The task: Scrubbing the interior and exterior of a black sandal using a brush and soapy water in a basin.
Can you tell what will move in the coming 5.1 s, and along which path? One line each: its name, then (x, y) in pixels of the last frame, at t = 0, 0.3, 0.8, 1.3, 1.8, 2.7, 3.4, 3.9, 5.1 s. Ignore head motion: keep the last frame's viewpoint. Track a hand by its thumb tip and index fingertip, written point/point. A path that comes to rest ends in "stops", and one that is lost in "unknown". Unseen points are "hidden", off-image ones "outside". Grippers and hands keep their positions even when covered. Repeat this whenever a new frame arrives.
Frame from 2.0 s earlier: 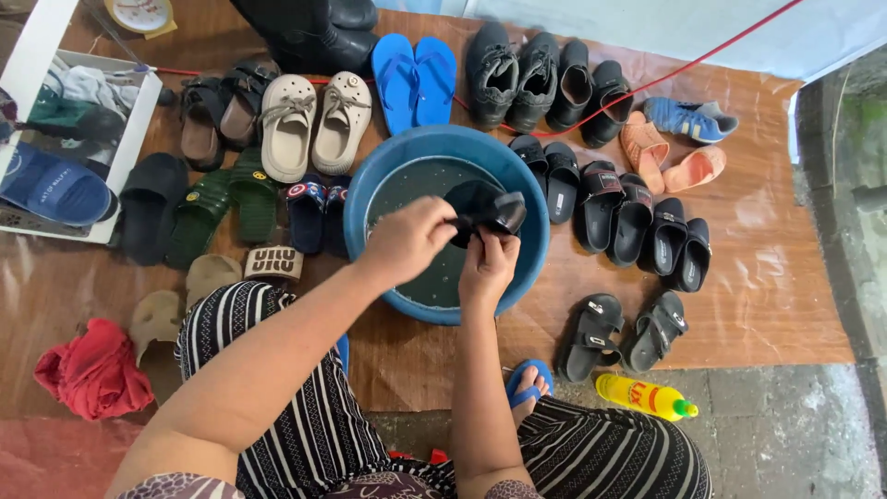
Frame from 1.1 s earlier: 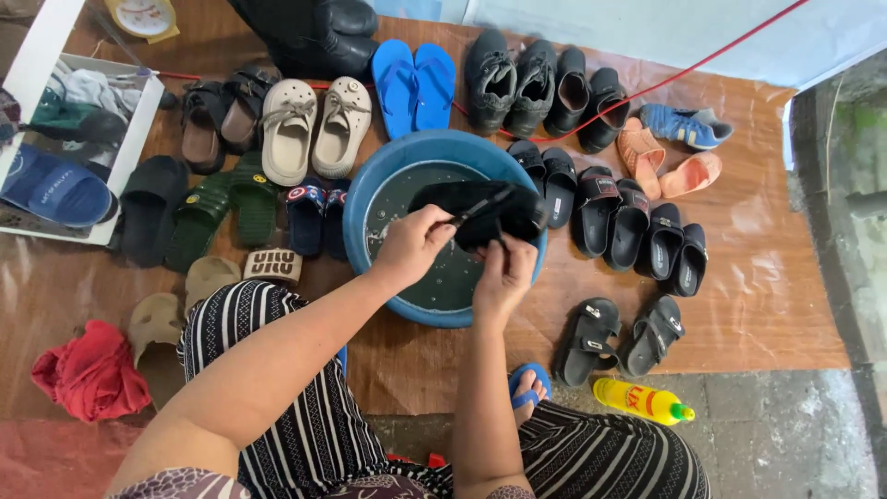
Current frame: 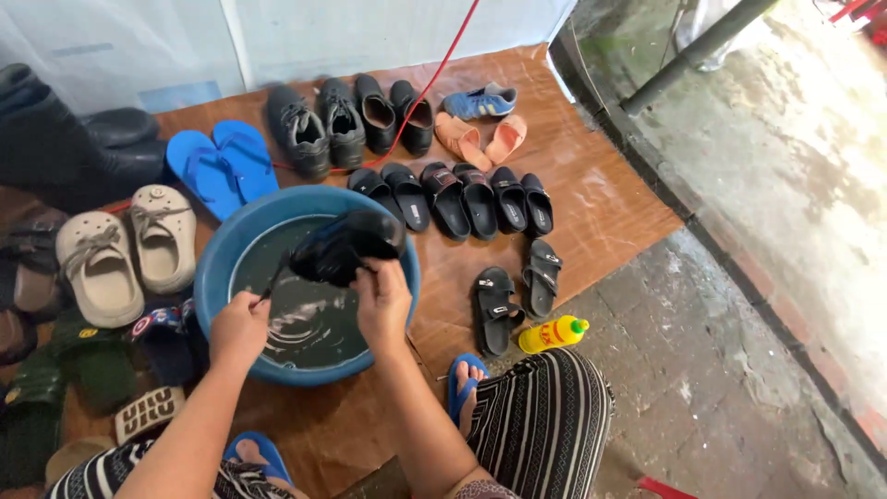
black slide sandal: (346, 247) (357, 235) (350, 223) (342, 239) (352, 247) (346, 244) (352, 240) (351, 240) (333, 252)
black toothbrush: (273, 279) (274, 263) (246, 250) (243, 254) (291, 275) (278, 271) (290, 305) hidden (282, 261)
left hand: (269, 305)/(259, 307) (264, 276)/(271, 280) (244, 279)/(246, 280) (237, 282)/(238, 285) (284, 297)/(282, 301) (269, 294)/(266, 298) (275, 319)/(279, 326) (310, 331)/(307, 333) (260, 292)/(263, 290)
right hand: (364, 266)/(361, 260) (390, 264)/(392, 255) (383, 256)/(381, 254) (380, 258)/(376, 258) (375, 263)/(371, 259) (373, 263)/(369, 258) (380, 257)/(376, 256) (382, 258)/(380, 256) (356, 272)/(351, 271)

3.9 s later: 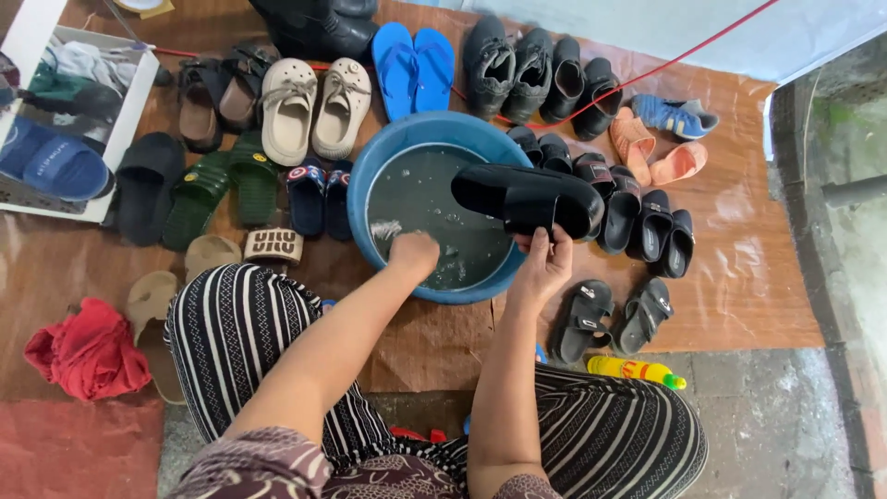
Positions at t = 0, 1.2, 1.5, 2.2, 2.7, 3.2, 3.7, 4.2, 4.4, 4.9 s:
black slide sandal: (527, 198) (498, 201) (506, 199) (509, 197) (491, 206) (466, 204) (478, 201) (472, 198) (467, 199) (450, 203)
black toothbrush: hidden (453, 185) (449, 189) (422, 181) (481, 199) (509, 216) (510, 216) (494, 217) (492, 216) (475, 201)
left hand: (426, 255)/(420, 256) (423, 202)/(423, 202) (428, 200)/(430, 198) (398, 198)/(397, 200) (456, 223)/(456, 210) (469, 247)/(475, 232) (463, 234)/(479, 224) (459, 216)/(458, 226) (451, 213)/(447, 224) (440, 221)/(435, 213)
right hand: (546, 230)/(545, 227) (508, 229)/(504, 226) (522, 229)/(521, 224) (521, 229)/(521, 225) (493, 229)/(489, 221) (485, 227)/(482, 223) (491, 225)/(483, 231) (483, 228)/(474, 230) (478, 225)/(470, 230) (477, 228)/(482, 222)

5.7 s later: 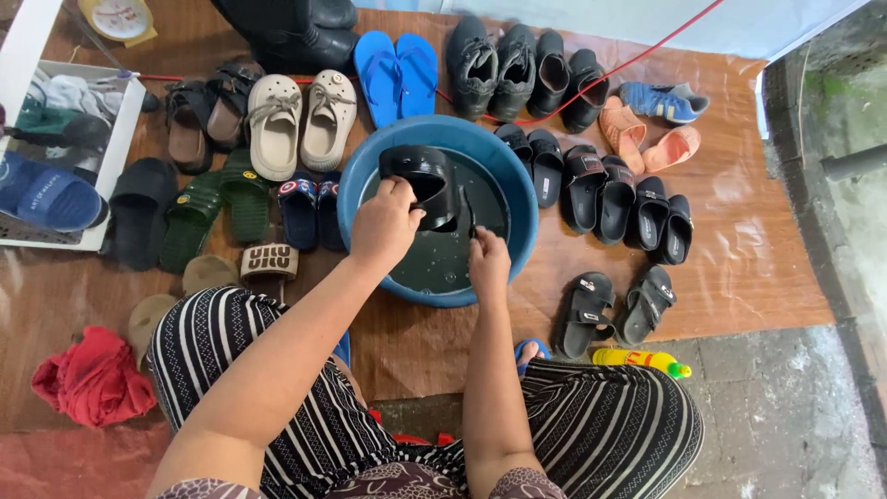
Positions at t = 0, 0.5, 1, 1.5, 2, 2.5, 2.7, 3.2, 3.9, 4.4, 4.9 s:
black slide sandal: (420, 184) (414, 177) (404, 168) (390, 173) (390, 170) (393, 170) (392, 166) (394, 172) (387, 171) (381, 168) (385, 162)
black toothbrush: (468, 212) (467, 211) (461, 220) (448, 214) (440, 208) (454, 189) (436, 191) (439, 194) (425, 188) (415, 183) (437, 195)
left hand: (419, 212)/(410, 203) (412, 207)/(401, 195) (398, 198)/(389, 187) (385, 200)/(378, 190) (389, 197)/(378, 187) (393, 190)/(380, 181) (394, 186)/(380, 179) (391, 191)/(381, 184) (384, 194)/(374, 187) (379, 186)/(368, 180) (384, 185)/(369, 180)
right hand: (476, 242)/(477, 230) (476, 245)/(477, 228) (471, 252)/(470, 233) (461, 249)/(454, 222) (451, 249)/(447, 218) (462, 240)/(459, 205) (446, 240)/(443, 205) (452, 241)/(446, 208) (454, 266)/(449, 256) (440, 235)/(428, 206) (447, 236)/(444, 205)

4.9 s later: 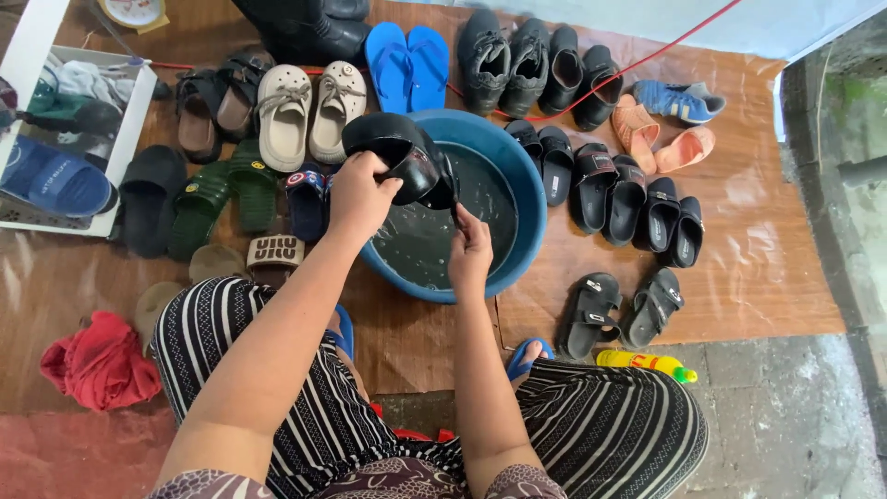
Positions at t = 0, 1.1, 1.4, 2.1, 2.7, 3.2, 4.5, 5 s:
black slide sandal: (401, 159) (395, 179) (400, 190) (405, 184) (408, 181) (407, 176) (402, 171) (423, 176)
black toothbrush: (452, 194) (442, 197) (439, 190) (436, 202) (430, 198) (430, 191) (477, 191) (406, 174)
left hand: (399, 183)/(384, 177) (387, 184)/(375, 181) (392, 193)/(387, 185) (395, 146)/(391, 174) (371, 127)/(395, 164) (361, 124)/(395, 162) (385, 135)/(386, 155) (424, 195)/(423, 171)
right hand: (460, 236)/(458, 204) (457, 236)/(447, 201) (460, 238)/(448, 207) (455, 240)/(440, 208) (454, 243)/(437, 210) (451, 241)/(441, 210) (478, 240)/(479, 211) (432, 232)/(445, 217)

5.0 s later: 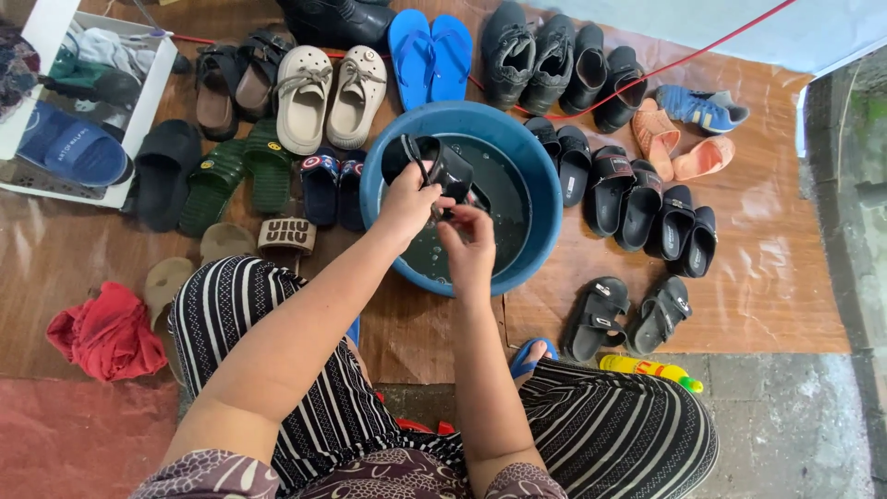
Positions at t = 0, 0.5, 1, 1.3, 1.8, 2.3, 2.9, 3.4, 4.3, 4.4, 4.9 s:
black slide sandal: (437, 169) (457, 187) (499, 199) (500, 214) (506, 217) (506, 204) (507, 200) (503, 200) (503, 203) (497, 205) (517, 205)
black toothbrush: (420, 166) (467, 194) (423, 206) (432, 198) (451, 180) (477, 156) (482, 176) (479, 187) (482, 190) (488, 183) (487, 211)
left hand: (436, 188)/(437, 165) (456, 218)/(466, 203) (424, 219)/(414, 219) (416, 235)/(414, 238) (403, 246)/(401, 256) (439, 175)/(443, 167) (443, 200)/(448, 194) (447, 203)/(450, 200) (446, 205)/(450, 204) (452, 201)/(457, 197) (461, 238)/(470, 219)
right hand: (442, 226)/(456, 212) (485, 213)/(472, 220) (520, 219)/(512, 215) (526, 222)/(520, 221) (531, 224)/(524, 220) (533, 212)/(520, 215) (533, 205)/(520, 217) (530, 204)/(518, 220) (532, 208)/(521, 217) (525, 207)/(517, 215) (552, 217)/(544, 218)

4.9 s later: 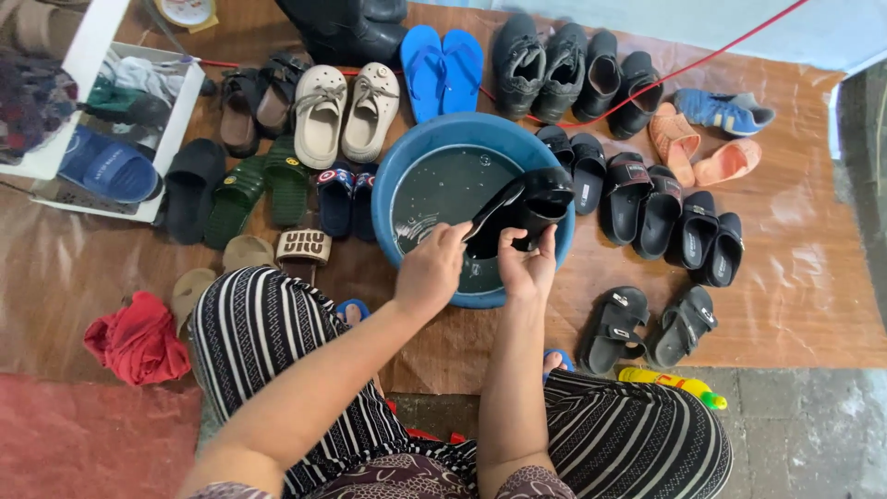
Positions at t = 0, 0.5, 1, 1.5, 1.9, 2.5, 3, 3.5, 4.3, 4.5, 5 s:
black slide sandal: (521, 211) (514, 205) (527, 204) (532, 204) (541, 205) (545, 201) (548, 200) (545, 198) (553, 196) (552, 198) (525, 216)
black toothbrush: (486, 216) (491, 211) (479, 220) (497, 219) (475, 240) (470, 231) (468, 227) (448, 230) (473, 234) (453, 240) (461, 260)
left hand: (461, 244)/(470, 225) (470, 255)/(475, 224) (461, 265)/(465, 236) (476, 264)/(481, 234) (458, 279)/(462, 255) (461, 272)/(460, 247) (462, 269)/(458, 244) (447, 262)/(443, 244) (466, 271)/(464, 248) (452, 272)/(448, 257) (462, 263)/(469, 277)
right hand: (556, 221)/(548, 222) (543, 224)/(538, 223) (557, 224)/(553, 222) (560, 226)/(556, 224) (569, 225)/(564, 221) (574, 227)/(569, 225) (576, 227)/(571, 224) (574, 226)/(570, 223) (580, 225)/(575, 226) (581, 226)/(577, 227) (550, 233)/(543, 232)

